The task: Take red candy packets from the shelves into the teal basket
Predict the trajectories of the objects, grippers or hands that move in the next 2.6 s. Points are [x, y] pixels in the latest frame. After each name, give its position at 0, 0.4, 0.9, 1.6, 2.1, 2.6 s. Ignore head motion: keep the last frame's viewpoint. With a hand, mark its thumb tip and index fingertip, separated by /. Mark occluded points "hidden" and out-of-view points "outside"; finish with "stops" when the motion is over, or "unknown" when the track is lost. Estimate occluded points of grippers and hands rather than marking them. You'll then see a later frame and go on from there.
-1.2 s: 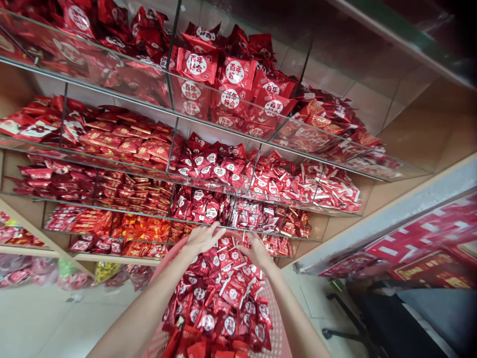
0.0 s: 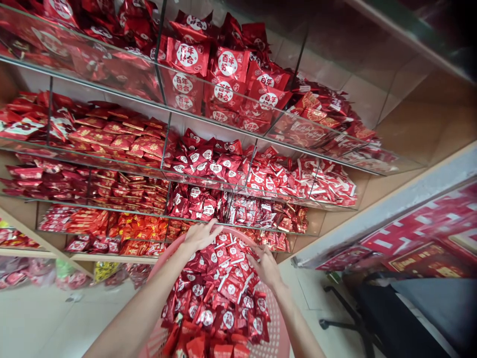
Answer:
small red and white candy packet: [254, 255] [275, 278] [273, 283] [269, 280] [257, 276] hidden
right hand: [250, 254]/[251, 246] [281, 260]/[270, 257] [275, 277]/[272, 266] [271, 282]/[269, 272] [261, 273]/[261, 264] [256, 262]/[260, 261]

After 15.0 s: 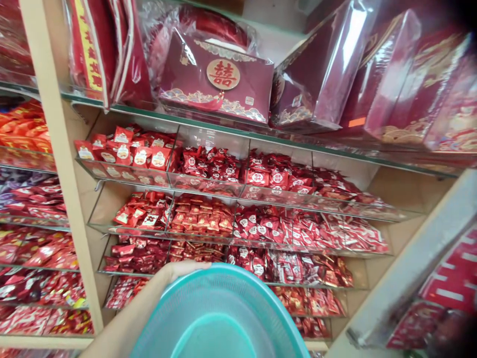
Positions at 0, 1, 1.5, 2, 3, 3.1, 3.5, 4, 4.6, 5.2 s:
teal plastic basket: [220, 323] [207, 315] [209, 305] [210, 312] [213, 326] [214, 330] [212, 333] [209, 326] [212, 327] [213, 337]
red candy packet with white round label: hidden hidden hidden hidden [239, 256] [225, 270] [218, 284] [216, 278] [209, 280] [212, 283]
left hand: [210, 266]/[215, 279] [206, 263]/[208, 278] [200, 265]/[204, 279] unknown

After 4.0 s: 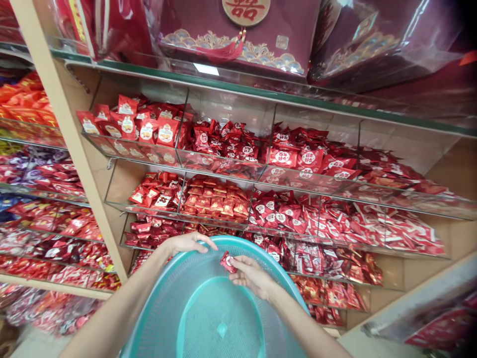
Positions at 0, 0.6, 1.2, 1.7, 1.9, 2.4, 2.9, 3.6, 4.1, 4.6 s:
teal plastic basket: [220, 308] [223, 309] [224, 320] [223, 326] [222, 327] [221, 297] [217, 270] [215, 260] [214, 254] [215, 254]
red candy packet with white round label: [228, 263] [221, 264] [224, 267] [224, 278] [220, 294] [216, 295] hidden hidden hidden hidden
left hand: [209, 255]/[218, 249] [217, 258]/[219, 255] [218, 259]/[218, 258] [213, 264]/[224, 254] [207, 264]/[223, 254] [201, 265]/[217, 248] [197, 266]/[215, 247] [179, 264]/[193, 246] [175, 268]/[192, 247] [175, 263]/[190, 244]
right hand: [231, 260]/[230, 262] [227, 262]/[225, 263] [232, 265]/[233, 274] [231, 275]/[231, 282] [226, 288]/[228, 294] [229, 285]/[229, 289] [228, 238]/[227, 242] [243, 159]/[236, 154] [242, 148]/[243, 144] [239, 154]/[240, 148]

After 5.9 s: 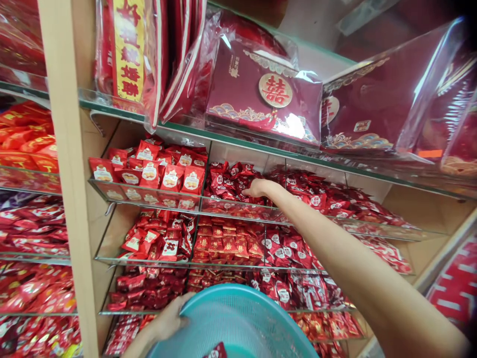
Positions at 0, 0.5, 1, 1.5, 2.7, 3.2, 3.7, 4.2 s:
teal plastic basket: [231, 332] [234, 331] [234, 325] [232, 333] [234, 357] outside stops
red candy packet with white round label: [216, 353] [218, 351] [220, 344] [216, 354] outside outside hidden hidden
handful of dark red candy packets: [250, 194] [250, 194] [260, 188] [256, 193] [256, 190] [244, 307] [216, 348] [225, 357]
left hand: [185, 326]/[201, 299] [186, 325]/[198, 295] [186, 326]/[200, 297] [185, 325]/[202, 298] [189, 324]/[203, 299] [193, 323]/[205, 299] [194, 322]/[205, 298] [193, 325]/[205, 302]
right hand: [239, 194]/[252, 189] [242, 187]/[250, 187] [250, 180]/[257, 180] [244, 190]/[250, 184] [245, 195]/[250, 184] [243, 325]/[238, 313] outside/[214, 357] outside/[219, 351]

